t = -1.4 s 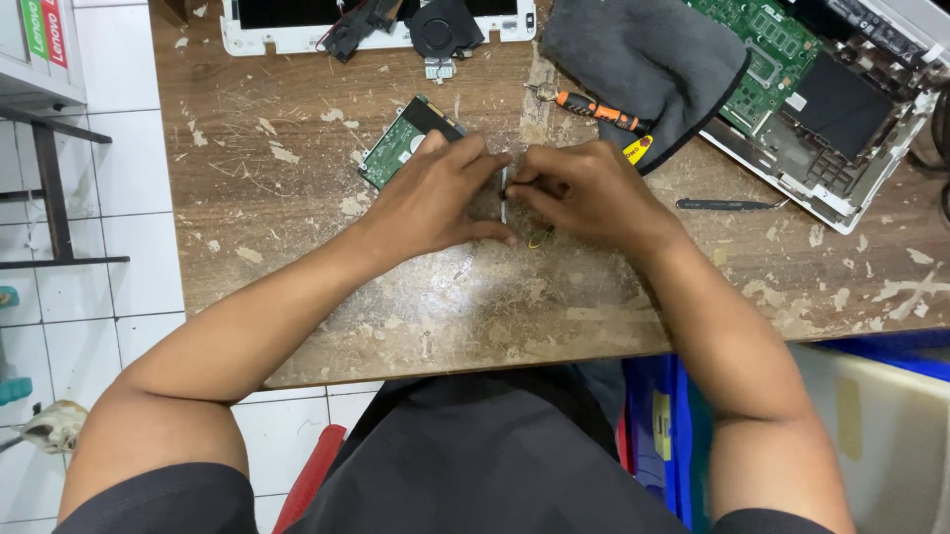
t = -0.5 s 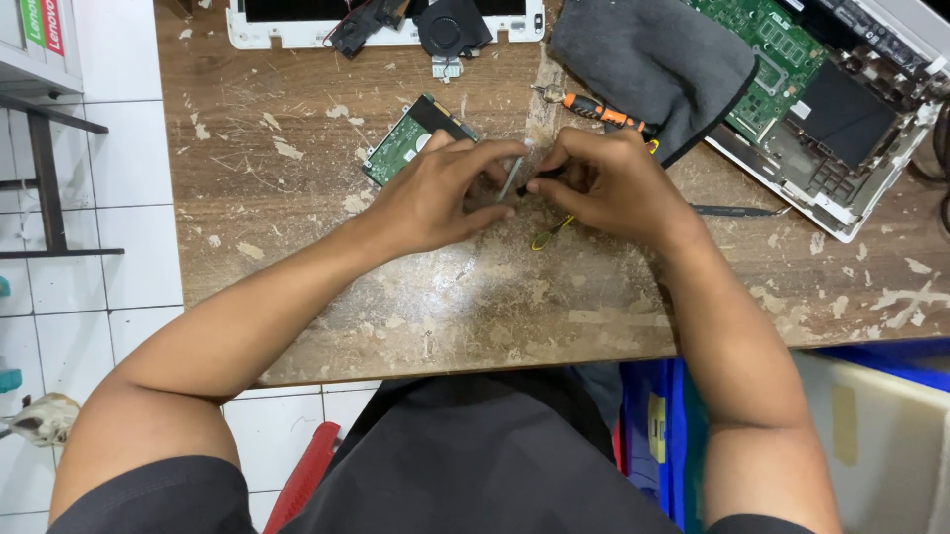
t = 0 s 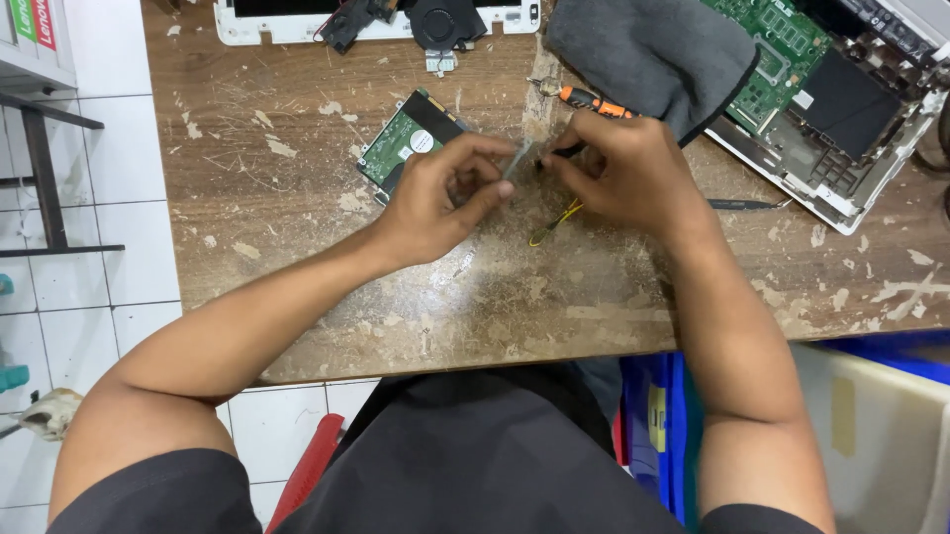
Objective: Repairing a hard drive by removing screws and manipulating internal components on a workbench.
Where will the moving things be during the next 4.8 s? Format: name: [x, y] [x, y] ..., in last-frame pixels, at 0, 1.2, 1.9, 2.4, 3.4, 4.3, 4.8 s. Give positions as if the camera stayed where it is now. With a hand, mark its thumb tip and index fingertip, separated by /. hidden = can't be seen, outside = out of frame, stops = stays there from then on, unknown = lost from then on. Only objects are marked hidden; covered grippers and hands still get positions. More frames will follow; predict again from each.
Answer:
small metal bracket: [515, 163] [527, 175] [522, 172] [513, 151] [510, 151] [503, 152] [496, 155]
small black brush: [561, 154] [577, 155] [568, 169] [568, 135] [533, 188] [536, 210] [532, 215]
left hand: [507, 195]/[515, 155] [504, 181]/[524, 184] [510, 184]/[514, 197] [510, 180]/[512, 174] [497, 191]/[514, 135] [501, 172]/[507, 151] [498, 164]/[503, 148]
right hand: [553, 165]/[560, 151] [561, 161]/[567, 160] [546, 167]/[565, 177] [558, 137]/[560, 124] [522, 182]/[511, 180] [515, 220]/[513, 214] [517, 225]/[510, 219]

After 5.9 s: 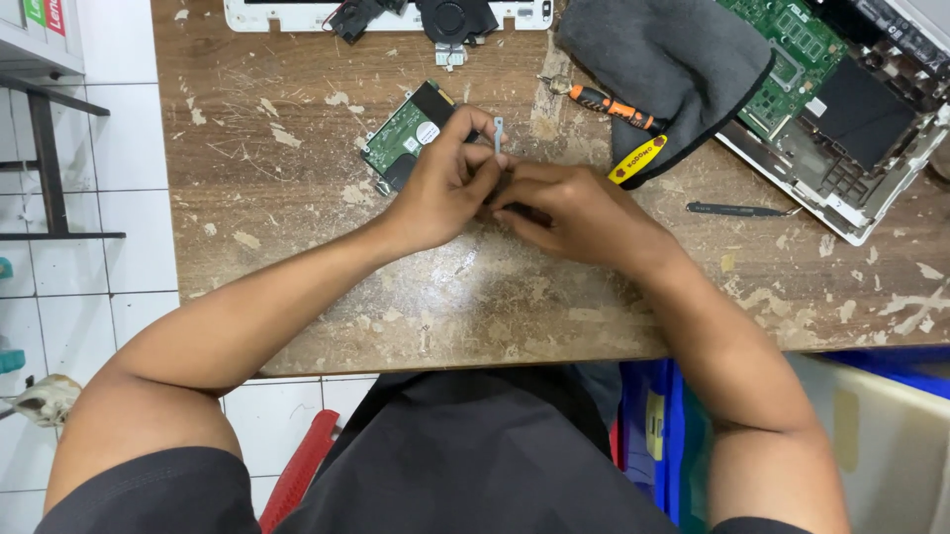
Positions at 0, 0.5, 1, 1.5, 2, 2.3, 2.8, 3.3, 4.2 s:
small metal bracket: [497, 145] [492, 145] [495, 162] [513, 169] [524, 179] [528, 175] [515, 164] [526, 159] [556, 174]
small black brush: [527, 214] [519, 202] [536, 189] [554, 174] [573, 159] [580, 139] [584, 136] [565, 179] [580, 166]
grey and yellow cloth: [663, 68] [663, 68] [663, 68] [663, 68] [663, 68] [663, 68] [663, 68] [663, 68] [687, 27]
left hand: [497, 160]/[497, 142] [497, 159]/[495, 144] [497, 156]/[507, 146] [509, 195]/[540, 158] [516, 203]/[548, 167] [515, 200]/[547, 173] [518, 182]/[537, 176] [520, 185]/[526, 177] [548, 192]/[549, 183]
right hand: [501, 217]/[495, 210] [501, 194]/[500, 192] [506, 192]/[498, 186] [523, 163]/[517, 160] [540, 151]/[536, 149] [554, 130]/[551, 132] [561, 130]/[563, 129] [545, 186]/[547, 175] [698, 76]/[768, 11]

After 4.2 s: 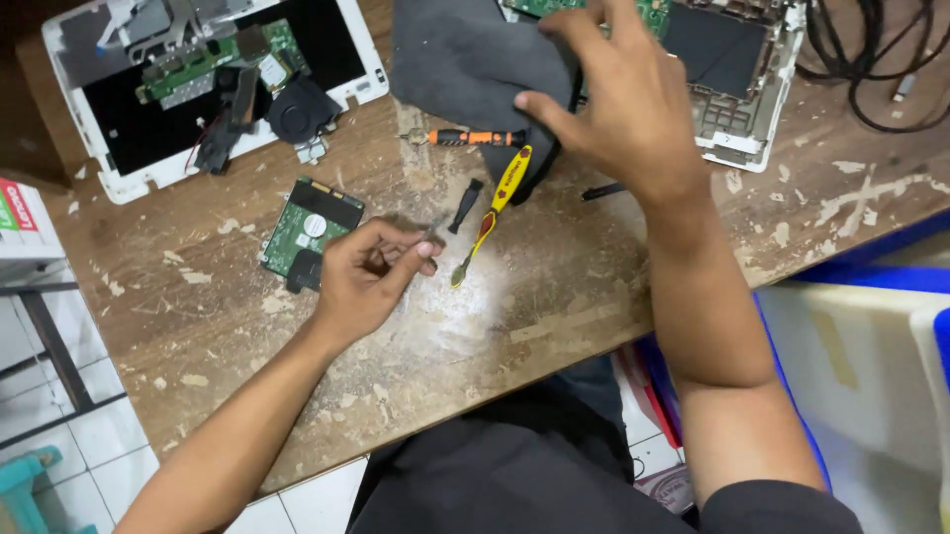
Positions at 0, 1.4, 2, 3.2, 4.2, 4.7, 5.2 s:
small metal bracket: [429, 233] [464, 177] hidden [472, 147] [435, 159] hidden hidden
grey and yellow cloth: [482, 67] [414, 81] [417, 90] [421, 82] [417, 89] [410, 84] [406, 74]
left hand: [428, 251]/[426, 243] [456, 165]/[461, 172] [456, 169]/[451, 176] [457, 156]/[443, 156] [459, 166]/[416, 143] [467, 181]/[442, 148] [456, 164]/[437, 135]
right hand: [521, 99]/[549, 24] [514, 162]/[496, 172] [505, 169]/[487, 177] [506, 116]/[498, 105] [482, 181]/[471, 177] [455, 188]/[441, 183] [456, 163]/[437, 153]

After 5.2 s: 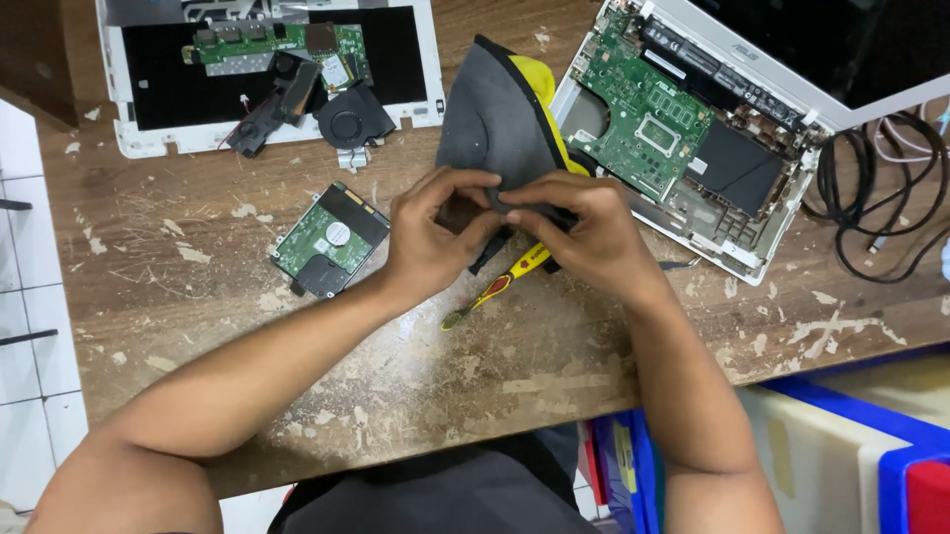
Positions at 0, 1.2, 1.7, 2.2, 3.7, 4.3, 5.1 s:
small metal bracket: hidden [550, 187] [528, 193] [526, 193] [524, 191] [506, 193] [520, 188]
left hand: [504, 211]/[497, 181] [493, 193]/[490, 190] [488, 185]/[498, 191] [489, 181]/[498, 190] [483, 203]/[507, 182] [501, 211]/[508, 173] [502, 211]/[508, 173]
right hand: [510, 213]/[497, 200] [566, 169]/[565, 182] [558, 172]/[545, 182] [554, 171]/[547, 181] [564, 171]/[555, 179] [548, 181]/[540, 189] [567, 176]/[556, 186]

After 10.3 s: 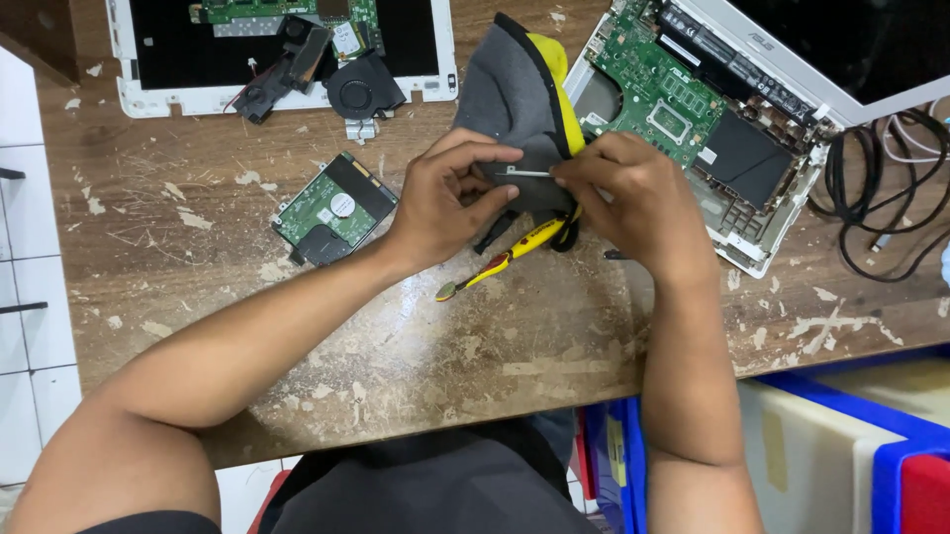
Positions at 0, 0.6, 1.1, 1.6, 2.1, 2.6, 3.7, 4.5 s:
small metal bracket: [525, 172] [522, 172] [517, 172] [509, 169] [505, 171] [503, 170] [521, 170] [517, 175]
right hand: [566, 175]/[562, 181] [563, 173]/[555, 180] [559, 170]/[551, 178] [553, 171]/[549, 173] [554, 173]/[548, 179] [548, 168]/[549, 180] [570, 162]/[567, 179] [538, 188]/[538, 180]

